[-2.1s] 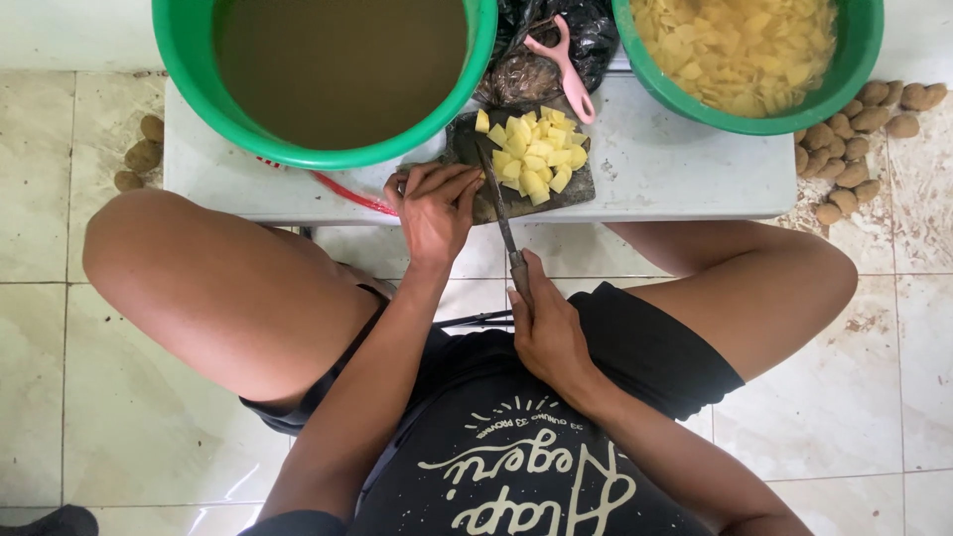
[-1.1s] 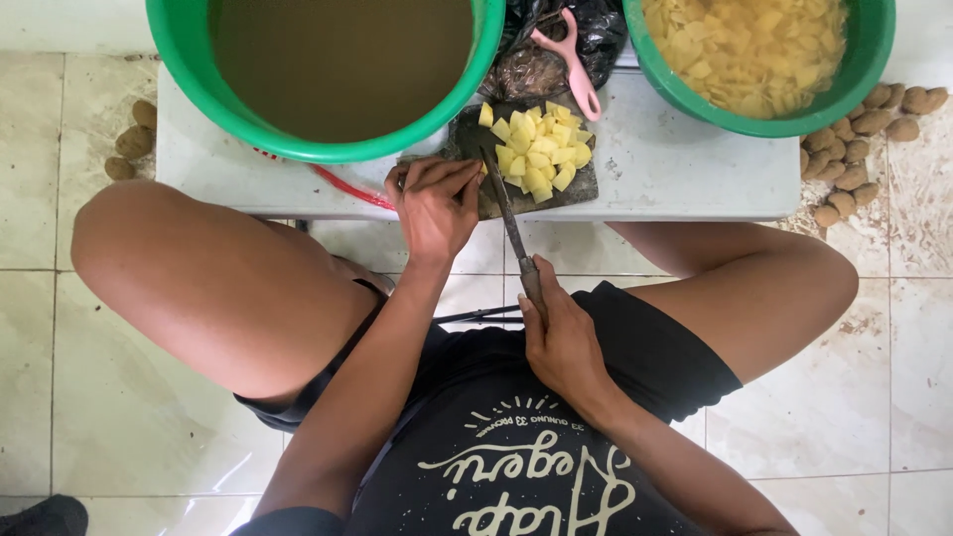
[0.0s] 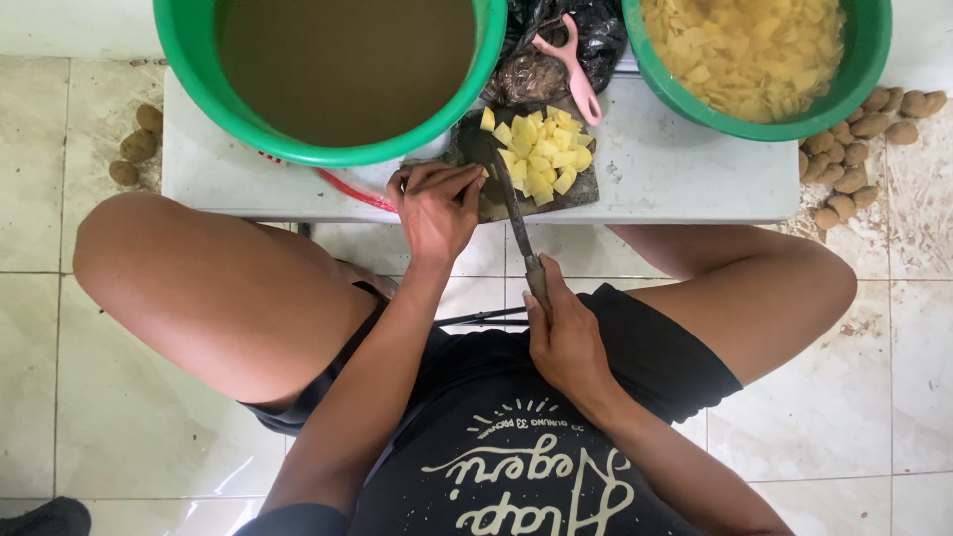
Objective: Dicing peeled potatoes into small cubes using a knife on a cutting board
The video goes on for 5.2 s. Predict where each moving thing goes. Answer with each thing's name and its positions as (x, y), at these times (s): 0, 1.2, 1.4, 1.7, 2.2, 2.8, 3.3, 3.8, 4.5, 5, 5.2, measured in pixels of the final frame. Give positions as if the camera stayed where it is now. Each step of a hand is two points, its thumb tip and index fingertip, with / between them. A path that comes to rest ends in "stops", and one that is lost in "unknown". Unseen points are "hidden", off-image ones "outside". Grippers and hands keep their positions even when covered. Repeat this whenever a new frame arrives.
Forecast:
kitchen knife: (523, 241) (514, 244) (512, 243) (509, 242) (516, 249) (581, 223) (619, 231) (530, 240) (531, 242) (516, 248) (512, 246)
small peeled potato piece: (481, 174) (477, 174) (478, 175) (478, 175) (490, 174) (537, 167) hidden hidden hidden hidden hidden
left hand: (475, 180)/(483, 170) (476, 179)/(480, 170) (475, 181)/(479, 171) (476, 180)/(482, 171) (478, 180)/(482, 170) (553, 202)/(551, 182) (510, 180)/(502, 156) (477, 182)/(480, 170) (485, 185)/(480, 159) (480, 183)/(485, 177) (477, 180)/(482, 175)
right hand: (527, 298)/(542, 254) (522, 300)/(534, 260) (520, 303)/(533, 262) (512, 298)/(527, 254) (521, 307)/(533, 264) (607, 277)/(598, 242) (632, 298)/(637, 248) (538, 299)/(549, 255) (542, 307)/(552, 264) (524, 305)/(535, 262) (519, 305)/(530, 262)

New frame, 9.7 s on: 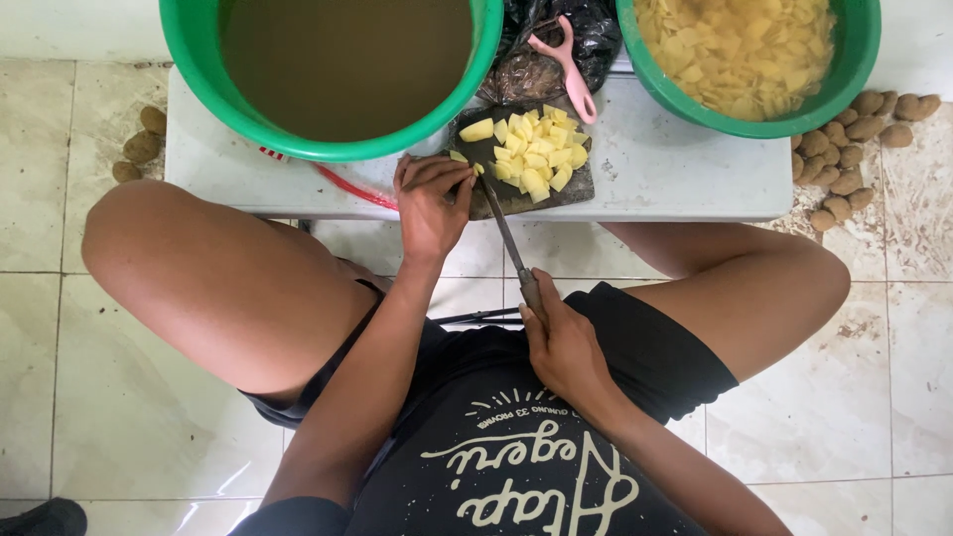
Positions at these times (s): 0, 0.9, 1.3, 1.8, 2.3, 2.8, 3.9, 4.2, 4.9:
kitchen knife: (514, 252) (509, 248) (503, 243) (533, 250) (496, 248) (541, 230) (614, 227) (607, 229) (534, 233)
peeled potato wedge: (476, 130) (476, 130) (476, 130) (476, 130) (476, 130) (476, 130) (476, 130) (481, 131) (467, 157)
left hand: (474, 177)/(473, 172) (472, 177)/(472, 173) (470, 179)/(471, 173) (477, 175)/(475, 173) (435, 179)/(443, 164) (435, 180)/(445, 162) (538, 174)/(528, 149) (482, 147)/(476, 115) (464, 165)/(463, 147)
right hand: (523, 311)/(532, 271) (520, 309)/(530, 267) (511, 301)/(520, 260) (544, 312)/(556, 269) (513, 312)/(522, 269) (549, 294)/(563, 247) (642, 285)/(639, 247) (615, 283)/(632, 235) (539, 283)/(554, 242)

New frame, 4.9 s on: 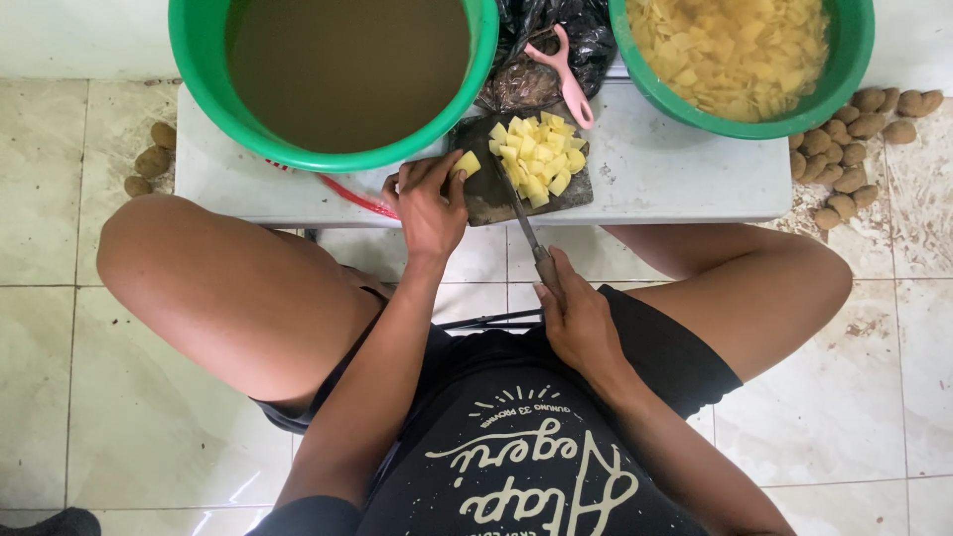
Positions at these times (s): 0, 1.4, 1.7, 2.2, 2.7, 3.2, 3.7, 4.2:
kitchen knife: (532, 238) (516, 240) (514, 238) (509, 233) (506, 233) (524, 247) (516, 245) (509, 239)
peeled potato wedge: (466, 165) (482, 175) stops
left hand: (463, 173)/(461, 155) (485, 179)/(487, 176) stops
right hand: (538, 287)/(551, 247) (519, 291)/(534, 258) (519, 289)/(535, 253) (514, 291)/(530, 257) (511, 285)/(528, 252) (525, 297)/(543, 262) (521, 298)/(537, 262) (511, 291)/(527, 258)

